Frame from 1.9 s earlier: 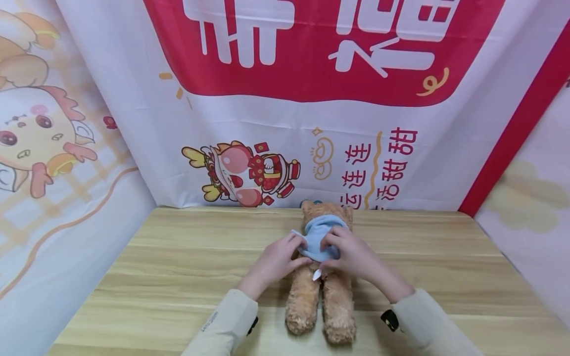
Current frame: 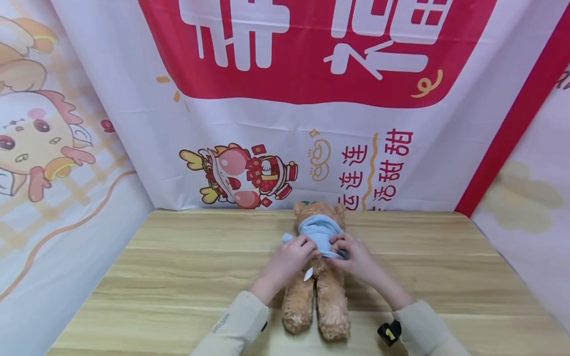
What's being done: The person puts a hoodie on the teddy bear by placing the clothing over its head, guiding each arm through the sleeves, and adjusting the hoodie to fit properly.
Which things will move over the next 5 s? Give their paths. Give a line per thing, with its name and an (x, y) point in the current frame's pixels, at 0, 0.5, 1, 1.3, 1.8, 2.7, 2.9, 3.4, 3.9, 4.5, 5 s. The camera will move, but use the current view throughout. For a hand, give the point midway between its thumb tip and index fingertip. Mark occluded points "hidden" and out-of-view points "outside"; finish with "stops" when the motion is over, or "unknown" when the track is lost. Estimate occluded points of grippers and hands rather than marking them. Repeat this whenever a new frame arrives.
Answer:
light blue hoodie: (319, 235) (320, 234) (322, 236) (320, 240) (320, 241) (326, 246) stops
left hand: (314, 252) (304, 250) (310, 255) (306, 258) (297, 249) (302, 246) (299, 247) (296, 246) (300, 246) (299, 251) (298, 254)
right hand: (326, 258) (326, 253) (328, 254) (324, 263) (323, 243) (324, 239) (324, 241) (324, 216) (332, 222) (341, 221) (334, 219)

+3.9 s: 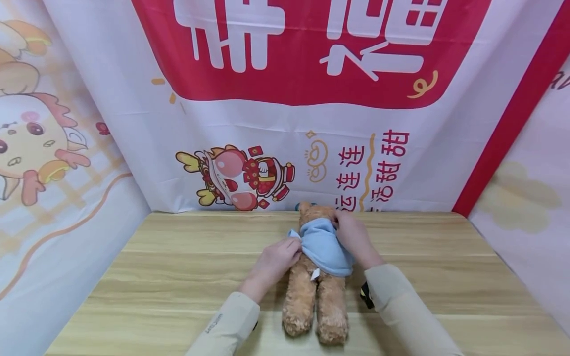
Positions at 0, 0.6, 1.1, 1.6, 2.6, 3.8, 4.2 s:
light blue hoodie: (324, 247) (326, 246) (324, 247) (320, 245) (317, 241) (318, 238) (309, 239)
left hand: (298, 248) (296, 253) (296, 256) (297, 246) (311, 247) (307, 250) (298, 245)
right hand: (329, 223) (338, 222) (331, 220) (334, 239) (329, 251) (323, 237) (311, 239)

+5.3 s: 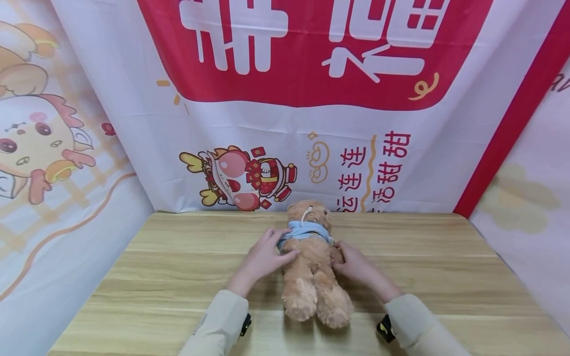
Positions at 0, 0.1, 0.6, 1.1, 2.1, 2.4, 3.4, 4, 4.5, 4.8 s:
light blue hoodie: (306, 232) (305, 232) (311, 230) (312, 229) (312, 234) (313, 237) (316, 242) (315, 238) stops
left hand: (291, 239) (290, 239) (290, 243) (293, 243) (290, 252) (293, 255) (294, 256) (297, 247) (300, 245) (305, 245)
right hand: (328, 255) (328, 255) (336, 245) (329, 235) (325, 248) (325, 253) (330, 250) (330, 244) (323, 243) (323, 243)

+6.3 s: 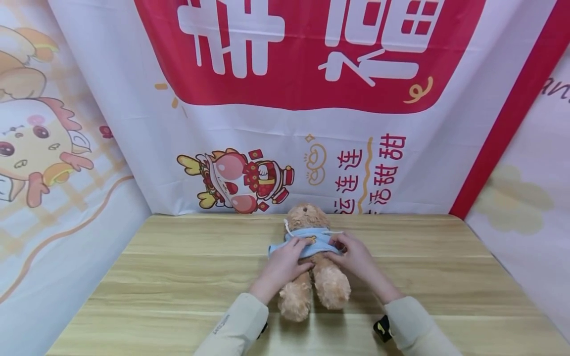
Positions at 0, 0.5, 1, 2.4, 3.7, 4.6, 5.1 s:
light blue hoodie: (311, 241) (312, 241) (311, 242) (312, 242) (315, 250) stops
left hand: (310, 252) (312, 253) (311, 253) (313, 253) (322, 257) stops
right hand: (323, 250) (325, 249) (333, 255) (331, 253) (337, 242) (339, 257) (338, 260)

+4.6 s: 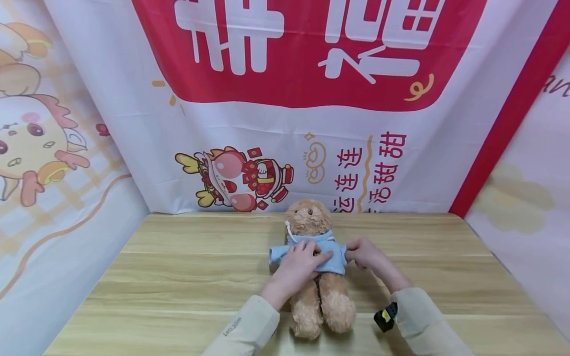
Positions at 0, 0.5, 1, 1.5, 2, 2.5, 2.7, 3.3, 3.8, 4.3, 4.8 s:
left hand: (324, 260) (322, 261) (321, 258) (319, 257) (319, 254) (324, 249) (322, 251) (324, 254) (327, 256) (331, 258) (331, 253)
right hand: (339, 256) (338, 259) (344, 256) (351, 248) (344, 242) (337, 243) (342, 243) (345, 243) (354, 244) (349, 243) (346, 249)

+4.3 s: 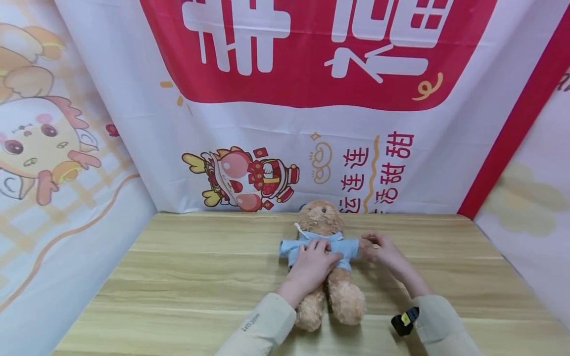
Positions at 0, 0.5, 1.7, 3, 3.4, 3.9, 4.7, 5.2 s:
left hand: (336, 258) (336, 254) (285, 242) (290, 247) (289, 245) (287, 248) (286, 247) (282, 242)
right hand: (355, 243) (351, 250) (315, 251) (306, 256) (307, 259) (310, 259) (306, 258) (304, 254)

